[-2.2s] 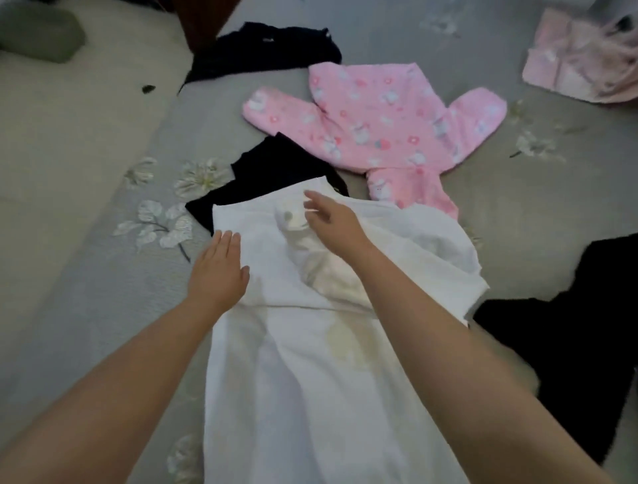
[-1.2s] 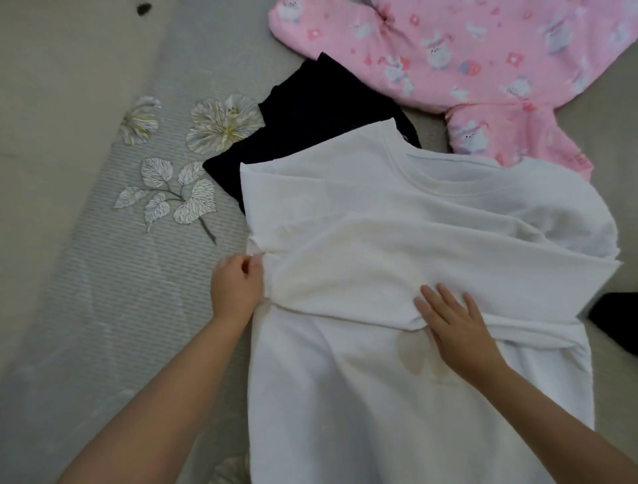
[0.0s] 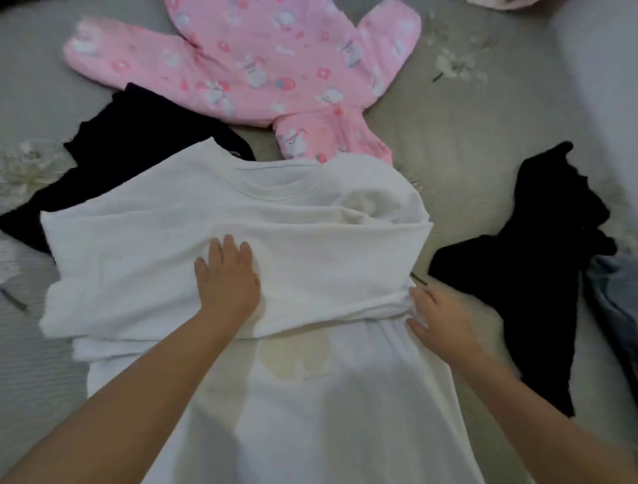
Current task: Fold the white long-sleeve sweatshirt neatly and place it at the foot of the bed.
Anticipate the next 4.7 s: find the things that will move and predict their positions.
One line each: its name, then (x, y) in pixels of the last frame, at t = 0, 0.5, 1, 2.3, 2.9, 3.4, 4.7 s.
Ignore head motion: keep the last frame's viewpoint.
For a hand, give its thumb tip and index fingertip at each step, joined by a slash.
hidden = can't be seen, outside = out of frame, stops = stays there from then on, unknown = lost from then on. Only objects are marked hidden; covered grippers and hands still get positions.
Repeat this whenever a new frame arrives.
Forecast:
white long-sleeve sweatshirt: (284, 314) (341, 321) (390, 316) (305, 326) (298, 372) (295, 438) outside
left hand: (249, 270)/(240, 238) (425, 240)/(407, 224) (429, 166)/(426, 184) (304, 324)/(279, 295) outside outside outside
right hand: (410, 328)/(410, 297) (411, 317)/(408, 319) (443, 325)/(425, 334) (375, 407)/(374, 373) (377, 423)/(375, 390) outside outside

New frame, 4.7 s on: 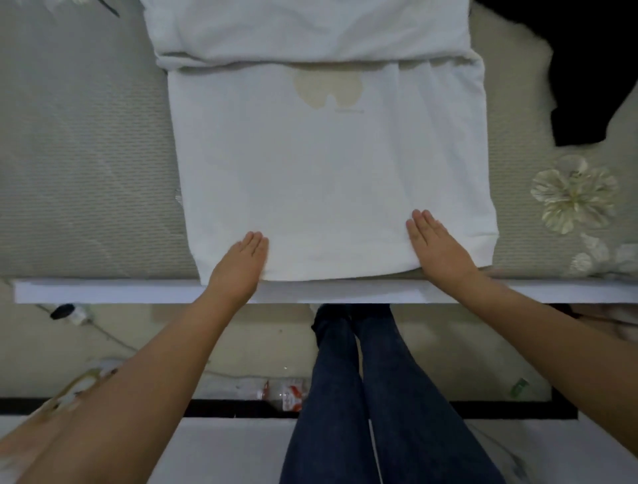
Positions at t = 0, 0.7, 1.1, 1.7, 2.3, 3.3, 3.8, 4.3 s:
white long-sleeve sweatshirt: (329, 120) (337, 120) (356, 84) (337, 93) (338, 105) (327, 85) (338, 95) (354, 93)
left hand: (241, 263)/(264, 230) (228, 143)/(222, 60) outside (288, 62)/(274, 61) (207, 41)/(192, 17) (169, 169)/(160, 169) (161, 173)/(148, 172) (289, 151)/(291, 131)
right hand: (445, 249)/(422, 215) (461, 82)/(449, 34) outside (489, 51)/(494, 60) (432, 83)/(438, 66) (440, 157)/(465, 151) (490, 182)/(497, 195) (499, 170)/(503, 187)

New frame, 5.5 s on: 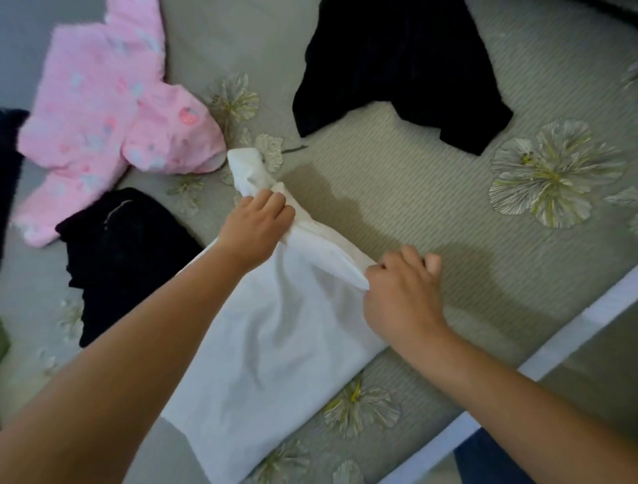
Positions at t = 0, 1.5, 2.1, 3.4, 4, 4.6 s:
white long-sleeve sweatshirt: (274, 329) (234, 349) (293, 341) outside outside outside
left hand: (273, 221)/(276, 223) (181, 407)/(196, 382) (202, 338)/(214, 287) outside outside (418, 218)/(377, 220)
right hand: (388, 303)/(384, 303) (241, 479)/(244, 424) (375, 444)/(360, 367) outside outside (459, 123)/(452, 84)

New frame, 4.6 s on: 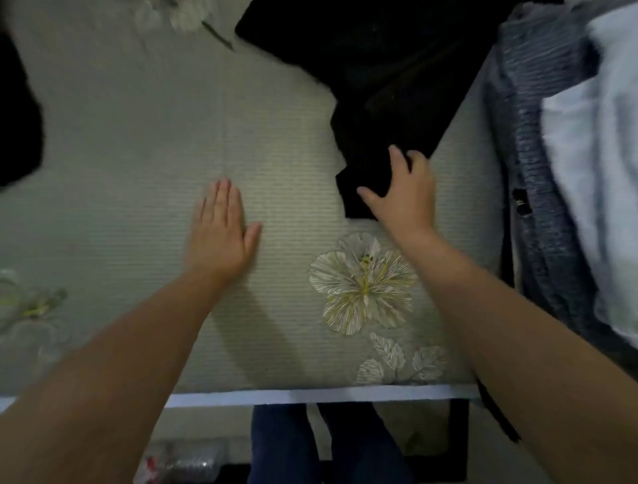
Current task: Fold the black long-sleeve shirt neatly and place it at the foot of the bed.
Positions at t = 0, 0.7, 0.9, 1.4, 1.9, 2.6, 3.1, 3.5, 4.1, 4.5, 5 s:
black long-sleeve shirt: (389, 75) (373, 180) (372, 172) (344, 236) (334, 244) (366, 266) (303, 257) (277, 277) (306, 277) (303, 286) (317, 254)
left hand: (257, 220)/(226, 187) (256, 221)/(228, 182) (277, 217)/(234, 169) (202, 343)/(186, 344) (219, 328)/(207, 287) (253, 341)/(252, 301) (90, 324)/(55, 268) (148, 256)/(92, 242) (158, 306)/(156, 305) (205, 368)/(226, 350) (127, 300)/(139, 280)
right hand: (361, 183)/(391, 147) (390, 368)/(393, 367) (393, 281)/(406, 270) (380, 350)/(365, 353) (369, 175)/(362, 180) (463, 273)/(490, 252) (212, 297)/(180, 254) (334, 228)/(329, 176) (431, 126)/(418, 136) (294, 251)/(312, 281) (227, 266)/(236, 297)

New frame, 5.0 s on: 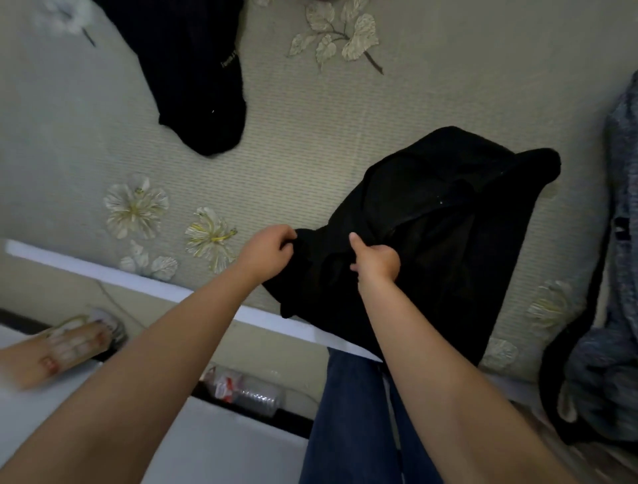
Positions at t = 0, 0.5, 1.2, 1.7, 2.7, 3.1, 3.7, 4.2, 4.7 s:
black long-sleeve shirt: (419, 239) (437, 278) (488, 292) hidden hidden hidden hidden hidden (302, 232)
left hand: (287, 242)/(292, 232) (488, 165)/(505, 154) (552, 159)/(551, 152) unknown
right hand: (351, 234)/(356, 256) (507, 326)/(528, 336) (632, 351)/(628, 336) unknown

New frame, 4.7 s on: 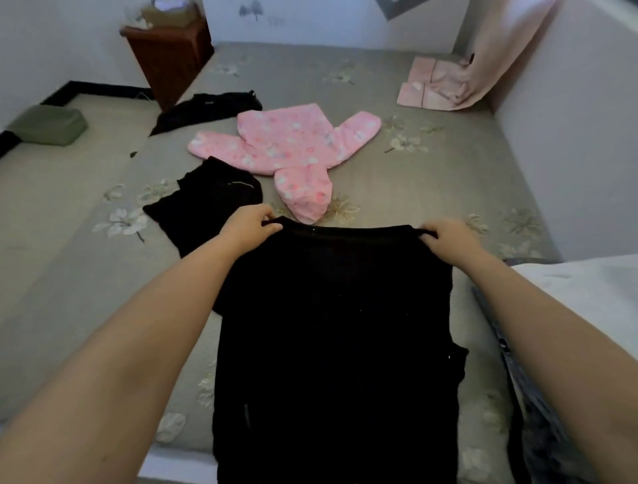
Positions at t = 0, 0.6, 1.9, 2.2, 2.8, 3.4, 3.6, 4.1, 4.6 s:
black long-sleeve shirt: (339, 354) (345, 292) (350, 310) (333, 312) (309, 298) (310, 283) (336, 292) (358, 312) (354, 306)
left hand: (280, 224)/(273, 222) (302, 222)/(298, 220) (249, 356)/(234, 346) (214, 347)/(219, 350) (188, 325)/(168, 330) (253, 239)/(256, 228) (333, 241)/(334, 234) (302, 278)/(302, 259) (285, 256)/(291, 246)
right hand: (421, 234)/(418, 233) (396, 221)/(396, 220) (311, 329)/(315, 312) (309, 325)/(313, 305) (262, 307)/(265, 287) (320, 287)/(319, 278) (376, 294)/(372, 293) (365, 307)/(379, 302) (391, 277)/(402, 266)

